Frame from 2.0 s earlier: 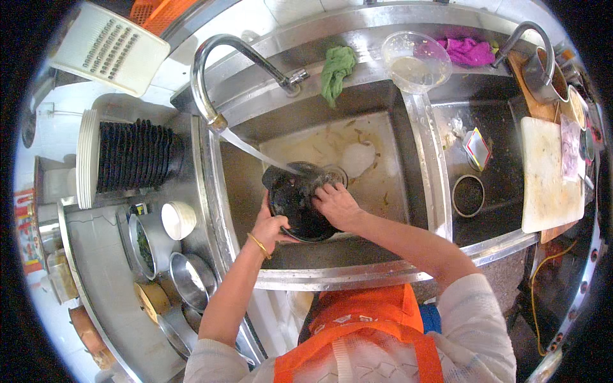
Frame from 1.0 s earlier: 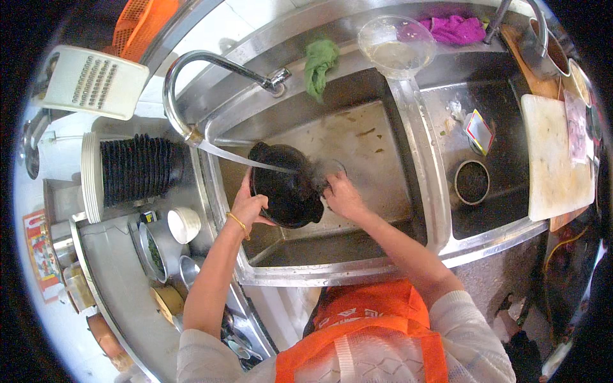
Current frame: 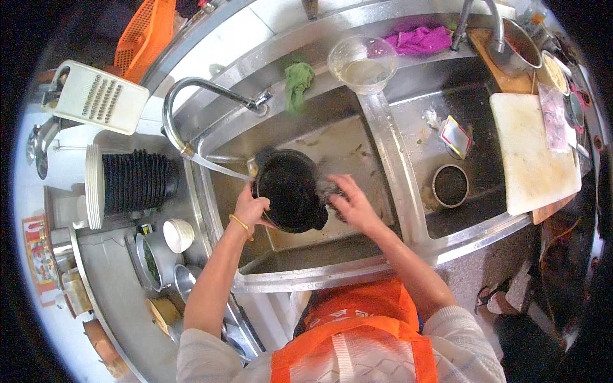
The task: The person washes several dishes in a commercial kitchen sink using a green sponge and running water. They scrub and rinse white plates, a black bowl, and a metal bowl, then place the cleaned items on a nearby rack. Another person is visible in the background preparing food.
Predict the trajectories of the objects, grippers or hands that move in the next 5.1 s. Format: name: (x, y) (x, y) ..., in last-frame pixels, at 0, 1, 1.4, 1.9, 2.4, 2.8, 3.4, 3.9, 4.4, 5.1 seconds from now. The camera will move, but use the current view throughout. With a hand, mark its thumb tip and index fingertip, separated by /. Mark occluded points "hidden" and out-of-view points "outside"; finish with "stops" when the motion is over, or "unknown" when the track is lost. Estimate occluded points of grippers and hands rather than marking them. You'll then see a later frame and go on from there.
black two-handled pot: (289, 191) (384, 133) (399, 132) (393, 130) (396, 130) (391, 130) (383, 127) (328, 198) (275, 182) (299, 196)
steel wool scourer: (330, 194) (375, 134) (385, 125) (398, 120) (386, 127) (383, 135) (389, 110) (368, 180) (352, 176) (352, 176)
green cloth: (298, 84) (298, 84) (298, 84) (298, 84) (298, 84) (298, 84) (298, 84) (298, 84) (298, 84) (267, 179)
left hand: (268, 205)/(263, 182) (345, 129)/(360, 89) (368, 143)/(359, 85) (356, 147)/(354, 103) (366, 146)/(346, 89) (354, 145)/(355, 108) (358, 150)/(355, 137) (313, 229)/(307, 214) (271, 213)/(275, 205) (291, 215)/(291, 201)
right hand: (333, 196)/(328, 175) (364, 155)/(368, 147) (387, 144)/(393, 141) (400, 141)/(404, 138) (384, 148)/(389, 142) (385, 154)/(389, 149) (392, 122)/(400, 116) (368, 179)/(359, 173) (319, 148)/(313, 133) (271, 184)/(263, 171)

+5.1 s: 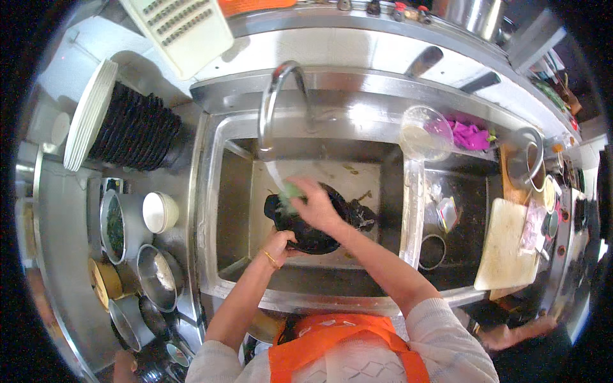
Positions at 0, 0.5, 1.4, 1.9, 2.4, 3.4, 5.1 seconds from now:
black two-handled pot: (308, 220) (300, 210) (298, 232) (291, 220) (296, 209) (282, 190) (311, 233)
green cloth: (290, 195) (280, 191) (301, 190) (314, 189) (310, 194) (303, 205) (339, 191)
left hand: (296, 237)/(295, 221) (280, 231)/(283, 220) (297, 204)/(297, 185) (285, 189)/(287, 199) (274, 183)/(280, 187) (248, 167)/(260, 165) (292, 221)/(275, 211)
right hand: (290, 201)/(286, 185) (281, 198)/(283, 188) (292, 245)/(286, 226) (320, 178)/(307, 175) (326, 167)/(321, 173) (308, 220)/(307, 209) (322, 248)/(317, 250)

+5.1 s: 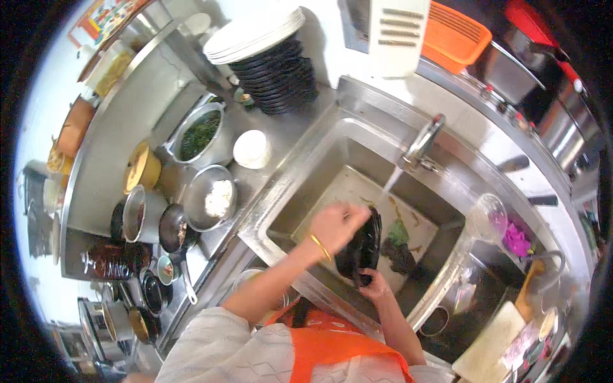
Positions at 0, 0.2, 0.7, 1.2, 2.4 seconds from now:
black two-handled pot: (360, 247) (380, 260) (387, 264) (322, 247) (305, 223)
left hand: (370, 223)/(358, 209) (386, 182)/(390, 185) (375, 246)/(371, 238) (298, 259)/(299, 244) (279, 238)/(269, 208)
right hand: (361, 264)/(355, 263) (381, 287)/(381, 280) (394, 289)/(399, 281) (395, 181)/(388, 181) (326, 219)/(337, 214)

